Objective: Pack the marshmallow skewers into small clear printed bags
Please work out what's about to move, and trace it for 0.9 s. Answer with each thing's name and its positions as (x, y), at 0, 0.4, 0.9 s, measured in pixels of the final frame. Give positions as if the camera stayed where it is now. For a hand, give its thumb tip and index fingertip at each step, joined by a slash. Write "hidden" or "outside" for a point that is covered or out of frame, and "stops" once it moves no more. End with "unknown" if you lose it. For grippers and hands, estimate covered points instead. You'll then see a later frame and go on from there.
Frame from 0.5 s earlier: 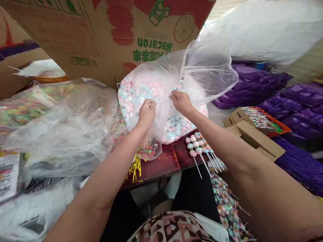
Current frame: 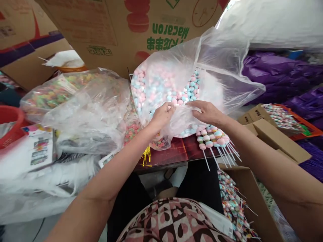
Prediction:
left hand: (174, 108)/(174, 106) (159, 150)/(158, 148) (147, 157)/(148, 161)
right hand: (194, 110)/(185, 107) (193, 111)/(191, 111) (195, 115)/(192, 116)

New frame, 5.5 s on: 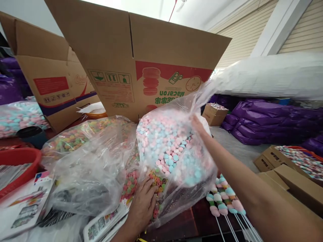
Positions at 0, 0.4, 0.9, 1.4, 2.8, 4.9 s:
large clear bag of pastel marshmallows: (174, 148) (173, 147) (172, 150) hidden (181, 146) (144, 161)
left hand: (152, 194)/(159, 188) (153, 194)/(159, 189) (153, 194)/(159, 189) (157, 194)/(161, 189) (158, 133)/(161, 133) (148, 208)/(168, 195)
right hand: (182, 119)/(181, 116) (158, 136)/(159, 130) (182, 117)/(181, 112) unknown

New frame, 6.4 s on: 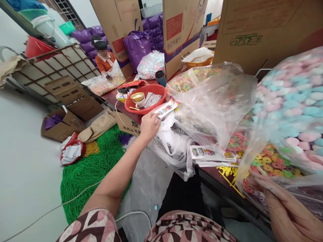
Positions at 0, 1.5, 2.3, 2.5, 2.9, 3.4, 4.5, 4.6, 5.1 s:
small clear printed bag: hidden hidden hidden hidden hidden (212, 153) outside outside outside
left hand: (159, 119)/(159, 115) (170, 123)/(165, 124) (170, 123)/(167, 124) (169, 125)/(167, 119) (216, 150)/(209, 149) (217, 147)/(211, 149) outside outside outside
right hand: (262, 192)/(256, 179) (276, 202)/(267, 191) (269, 202)/(256, 192) (266, 201)/(254, 191) (274, 207)/(260, 197) (280, 208)/(267, 199) unknown

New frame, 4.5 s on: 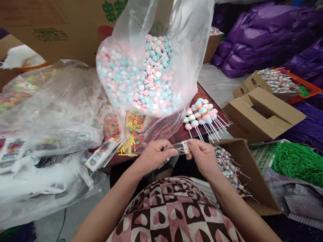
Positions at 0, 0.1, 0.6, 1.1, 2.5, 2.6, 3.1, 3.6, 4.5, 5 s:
small clear printed bag: (178, 148) (177, 147) (175, 147) (174, 145) (160, 143) (160, 142) (156, 139) (154, 142) (163, 145) (150, 132)
marshmallow skewer: hidden hidden hidden hidden (207, 119) (206, 119) (209, 116) (203, 134) (179, 120) (177, 118)
left hand: (177, 150)/(170, 156) (178, 151)/(171, 157) (173, 150)/(171, 157) (170, 146)/(171, 151) (158, 142)/(160, 141) (158, 142)/(158, 141) (154, 142)/(153, 142) (152, 143)/(152, 142) (152, 145)/(151, 151) (137, 136)/(139, 141)
right hand: (187, 140)/(187, 154) (184, 143)/(183, 147) (178, 144)/(179, 146) (182, 138)/(186, 152) (210, 121)/(211, 120) (209, 121)/(210, 120) (212, 121)/(210, 121) (207, 141)/(206, 139) (174, 136)/(180, 140) (182, 133)/(180, 138)

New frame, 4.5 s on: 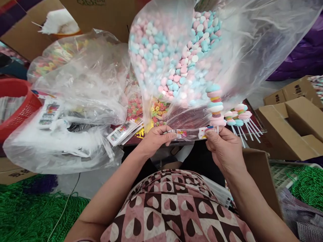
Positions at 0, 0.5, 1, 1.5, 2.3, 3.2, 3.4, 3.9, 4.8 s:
small clear printed bag: (189, 135) (177, 119) (170, 126) (175, 129) (165, 118) (155, 108) (152, 107) (155, 107) (149, 112)
marshmallow skewer: (216, 113) (213, 110) (209, 131) (208, 131) (191, 133) (176, 126) (172, 127) (173, 127) (168, 127)
left hand: (178, 133)/(172, 139) (164, 120)/(162, 126) (157, 124)/(160, 126) (162, 125)/(162, 129) (137, 101)/(165, 93) (160, 118)/(167, 106) (156, 104)/(163, 102) (169, 114)/(176, 116) (146, 101)/(154, 102)
right hand: (206, 129)/(209, 135) (216, 127)/(209, 133) (221, 143)/(214, 145) (227, 140)/(224, 137) (207, 142)/(204, 142) (184, 141)/(179, 140) (186, 143)/(182, 141) (183, 141)/(181, 149) (186, 145)/(183, 141)

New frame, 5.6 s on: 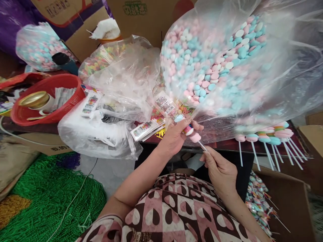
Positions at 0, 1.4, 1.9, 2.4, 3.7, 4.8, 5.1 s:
small clear printed bag: (175, 116) (176, 120) (178, 118) (175, 120) (195, 115) (190, 118) (203, 129)
marshmallow skewer: (190, 131) (184, 130) (183, 125) (179, 127) (194, 119) (188, 121) (201, 132)
left hand: (193, 117)/(192, 126) (188, 113)/(183, 116) (198, 123)/(192, 122) (185, 112)/(186, 117) (198, 134)/(197, 133) (189, 130)/(189, 126) (194, 139)/(197, 141)
right hand: (204, 152)/(199, 148) (197, 148)/(193, 153) (195, 145)/(191, 150) (192, 150)/(187, 155) (203, 130)/(199, 127) (198, 139)/(196, 139) (203, 128)/(200, 124)

